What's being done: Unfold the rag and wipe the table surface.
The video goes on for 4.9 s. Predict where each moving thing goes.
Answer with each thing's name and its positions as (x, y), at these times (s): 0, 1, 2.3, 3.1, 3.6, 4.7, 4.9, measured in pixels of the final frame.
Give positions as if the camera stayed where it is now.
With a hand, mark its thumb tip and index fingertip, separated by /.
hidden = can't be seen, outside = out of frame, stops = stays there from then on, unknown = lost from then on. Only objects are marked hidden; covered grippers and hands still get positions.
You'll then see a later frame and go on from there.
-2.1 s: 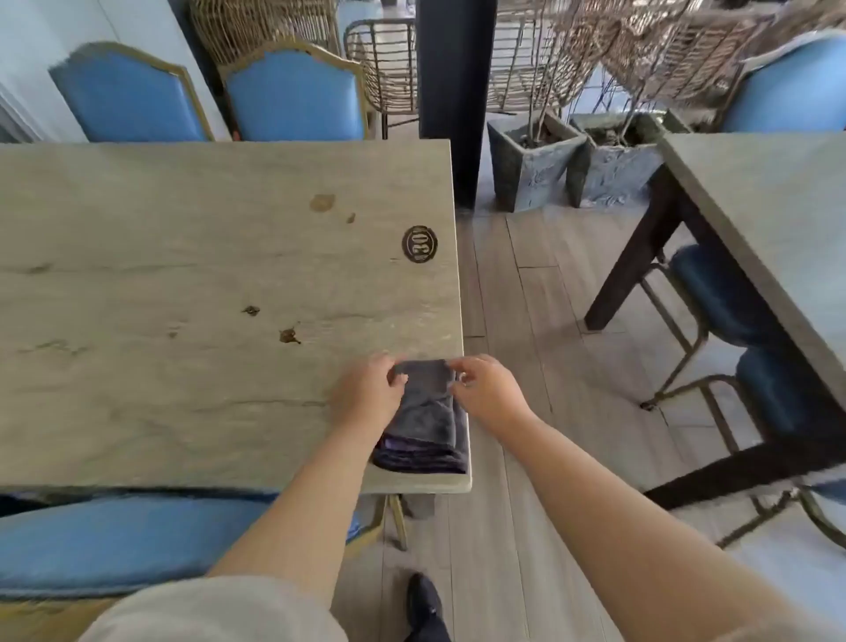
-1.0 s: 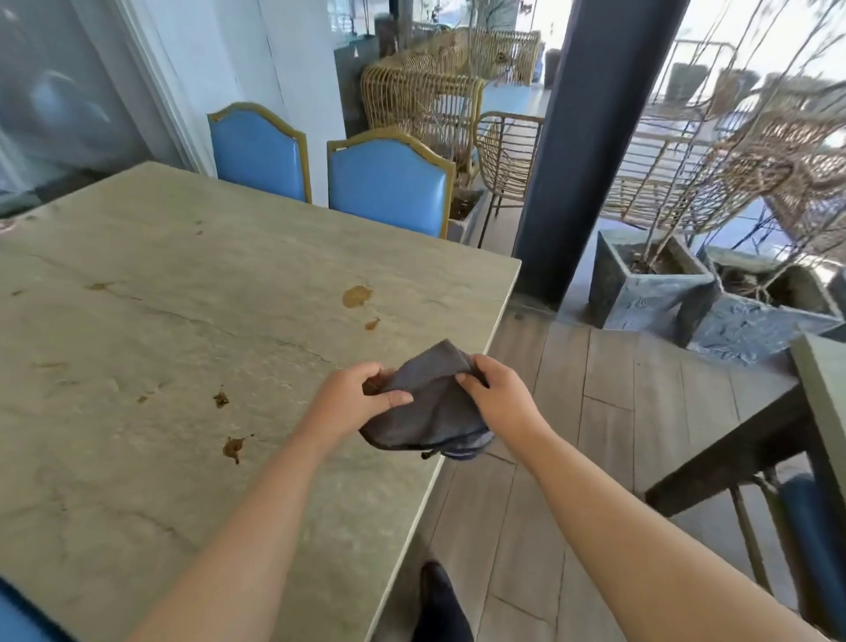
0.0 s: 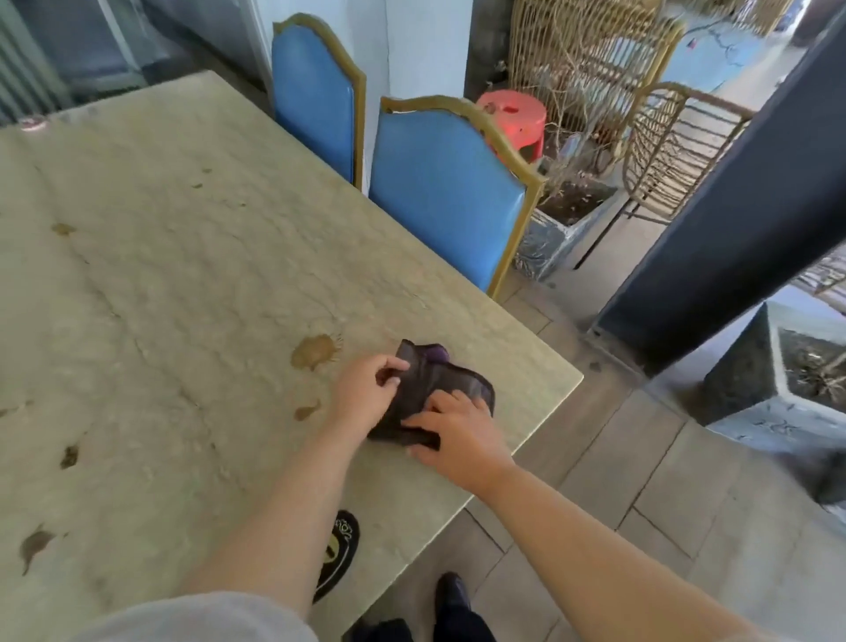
dark grey and purple rag: (431, 394) (360, 346) (347, 377) (453, 415) (401, 322) (314, 271) (351, 255)
left hand: (396, 381)/(410, 370) (241, 427)/(218, 395) (229, 429)/(204, 397) (382, 389)/(368, 359) (346, 341)/(313, 317) (344, 345)/(310, 340) (338, 343)/(309, 336)
right hand: (411, 440)/(402, 415) (321, 357)/(327, 321) (336, 416)/(310, 387) (434, 460)/(414, 419) (390, 362)/(365, 335) (310, 291)/(282, 288) (332, 267)/(322, 246)

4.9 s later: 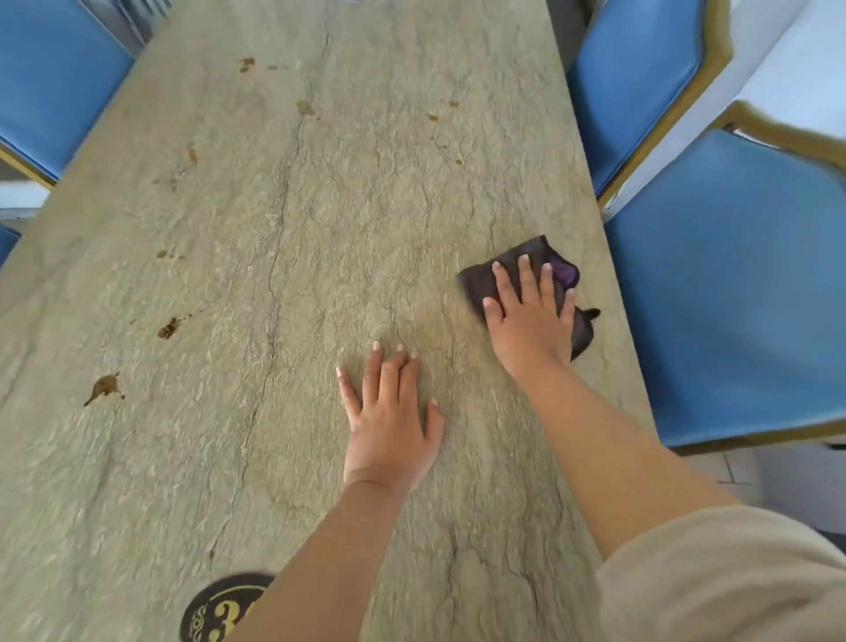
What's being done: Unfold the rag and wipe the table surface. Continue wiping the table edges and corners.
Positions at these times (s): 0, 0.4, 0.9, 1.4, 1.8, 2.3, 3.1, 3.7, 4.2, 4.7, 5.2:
dark grey and purple rag: (526, 297) (596, 436) (628, 580) (548, 461) (472, 353) (430, 316) (524, 439) (502, 338) (422, 278) (439, 212) (487, 218)
left hand: (431, 400)/(413, 362) (418, 418)/(412, 371) (448, 520)/(419, 456) (418, 447)/(395, 393) (424, 448)/(399, 390) (485, 322)/(442, 279) (586, 416)/(524, 382) (551, 312)/(497, 293) (457, 242)/(407, 244) (467, 185)/(421, 186) (515, 204)/(474, 189)
right hand: (493, 298)/(501, 264) (557, 440)/(564, 392) (582, 603)/(579, 531) (516, 502)/(496, 445) (445, 379)/(427, 339) (550, 338)/(529, 301) (613, 373)/(562, 356) (561, 266)/(521, 252) (494, 179)/(468, 172) (498, 151)/(471, 139) (504, 154)/(474, 142)

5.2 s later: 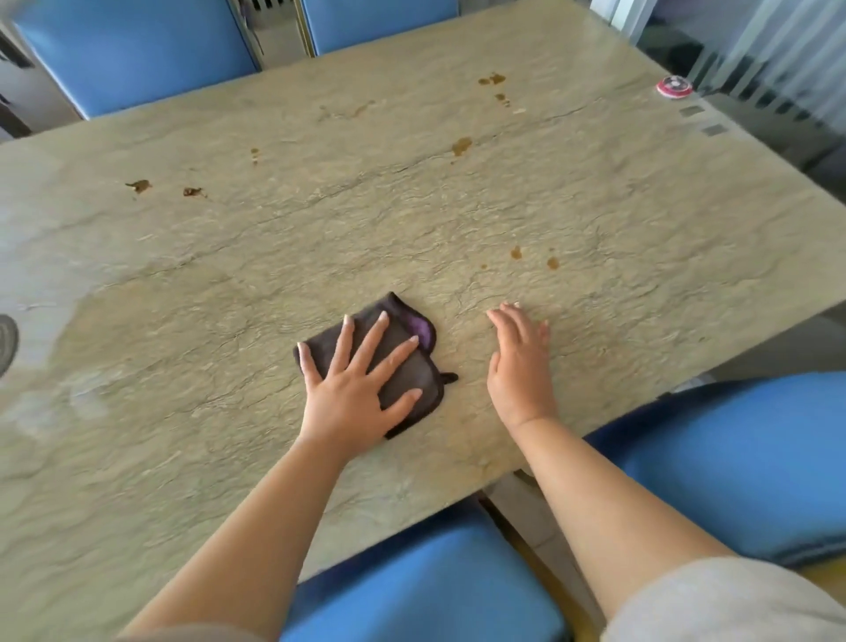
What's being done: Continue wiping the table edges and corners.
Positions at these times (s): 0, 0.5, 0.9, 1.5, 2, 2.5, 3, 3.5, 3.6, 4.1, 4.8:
dark grey and purple rag: (373, 367) (446, 379) (417, 380) (455, 458) (545, 346) (485, 288) (528, 319) (625, 188) (629, 208) (689, 228) (677, 242)
left hand: (415, 390)/(409, 337) (443, 366)/(433, 320) (325, 362)/(322, 339) (401, 344)/(372, 328) (464, 309)/(434, 293) (468, 315)/(424, 287) (455, 310)/(431, 288) (563, 257)/(542, 226) (559, 259)/(541, 227) (599, 249)/(571, 220) (618, 249)/(595, 217)
right hand: (504, 350)/(493, 308) (482, 328)/(468, 294) (371, 398)/(368, 339) (448, 497)/(397, 459) (525, 366)/(489, 329) (475, 295)/(441, 290) (516, 362)/(483, 320) (597, 199)/(596, 172) (598, 225)/(602, 193) (662, 243)/(650, 216) (664, 262)/(636, 231)

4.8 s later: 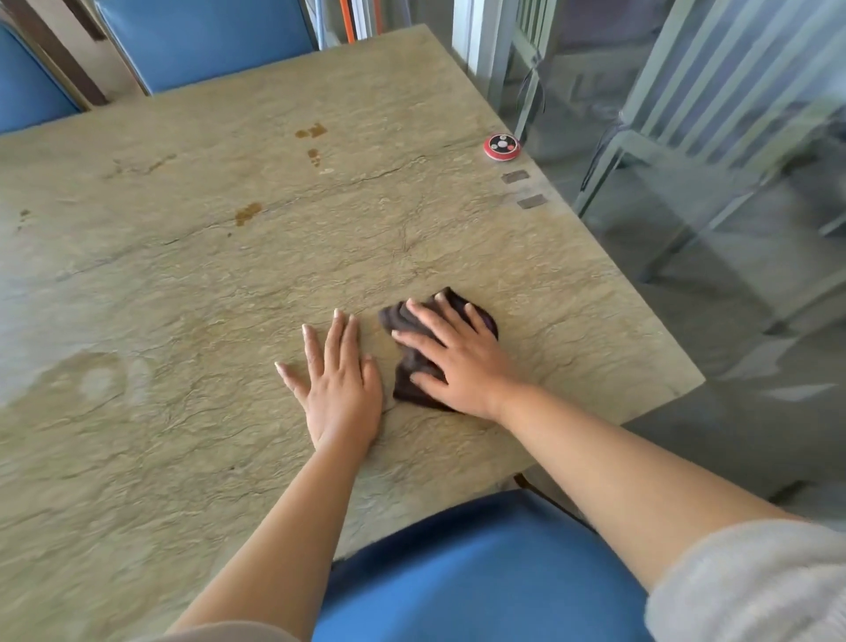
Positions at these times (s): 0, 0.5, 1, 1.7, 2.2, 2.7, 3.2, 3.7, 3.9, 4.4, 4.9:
dark grey and purple rag: (438, 348) (424, 293) (510, 341) (556, 374) (561, 421) (427, 451) (242, 417) (171, 461) (240, 355) (184, 416) (14, 539)
left hand: (363, 356)/(348, 314) (477, 297)/(452, 260) (545, 370)/(551, 322) (569, 403)/(600, 366) (581, 465)/(611, 419) (452, 490)/(469, 431) (277, 425)/(271, 374) (46, 452)/(54, 406) (36, 460)/(30, 408) outside/(6, 407) outside
right hand: (413, 374)/(397, 331) (572, 331)/(575, 294) (627, 340)/(617, 303) (684, 388)/(684, 330) (663, 403)/(649, 341) (501, 370)/(480, 327) (349, 385)/(347, 343) (124, 497)/(143, 443) (200, 372)/(230, 330) (148, 440)/(166, 396) outside

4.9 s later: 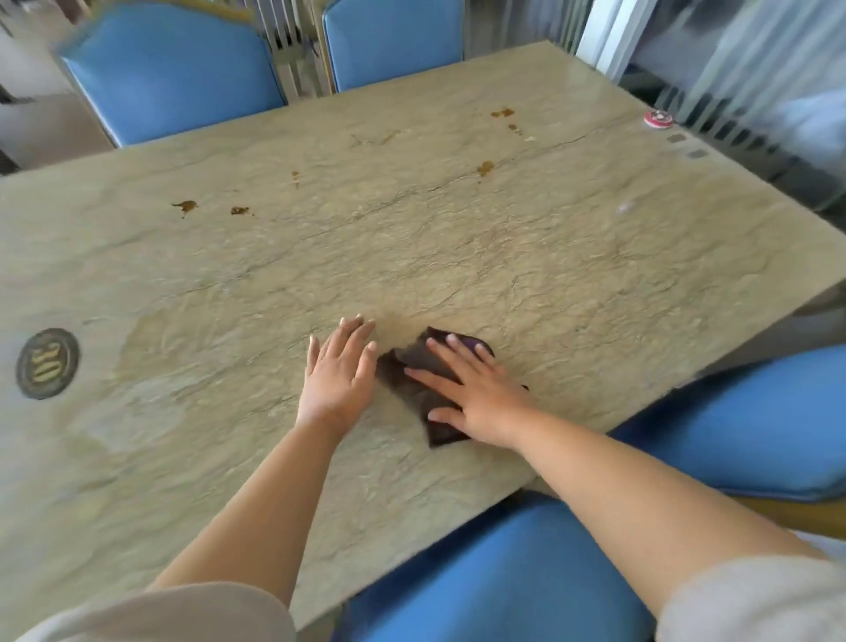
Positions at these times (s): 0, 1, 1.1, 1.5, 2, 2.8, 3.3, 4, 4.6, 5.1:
dark grey and purple rag: (442, 384) (219, 385) (163, 444) (245, 308) (175, 416) (140, 385) (144, 306) (187, 309) (71, 292) (132, 283)
left hand: (369, 344)/(372, 320) (115, 363)/(143, 340) (100, 372)/(132, 343) (94, 378)/(121, 336) (57, 374)/(96, 324) (76, 332)/(126, 320) (132, 259)/(164, 242) (114, 246)/(166, 233) (76, 276)/(114, 276) (99, 318)/(143, 306)
right hand: (429, 406)/(413, 361) (173, 411)/(189, 359) (128, 480)/(132, 426) (197, 311)/(237, 279) (126, 421)/(175, 381) (107, 387)/(151, 355) (117, 315)/(153, 288) (165, 298)/(215, 288) (90, 341)/(130, 330) (93, 355)/(133, 345)

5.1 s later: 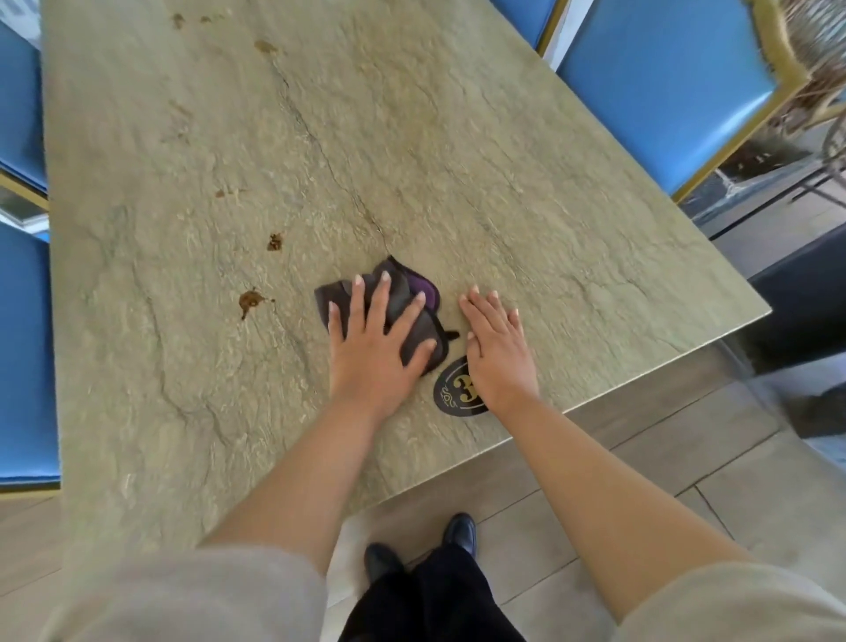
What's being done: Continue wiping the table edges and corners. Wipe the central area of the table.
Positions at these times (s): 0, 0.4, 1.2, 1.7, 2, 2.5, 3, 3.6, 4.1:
dark grey and purple rag: (383, 318) (308, 355) (257, 397) (181, 384) (128, 544) (148, 519) (237, 462) (229, 434) (266, 256)
left hand: (428, 341)/(418, 296) (345, 382)/(336, 331) (276, 437)/(294, 386) (207, 427)/(224, 373) (107, 604)/(160, 551) (138, 576)/(202, 511) (155, 355)/(191, 310) (193, 297)/(232, 267) (187, 251)/(229, 223)
right hand: (476, 327)/(467, 289) (417, 353)/(417, 313) (374, 366)/(387, 330) (309, 418)/(329, 377) (269, 469)/(287, 424) (238, 535)/(259, 481) (194, 426)/(258, 405) (206, 393)/(264, 397) (251, 239)/(287, 218)

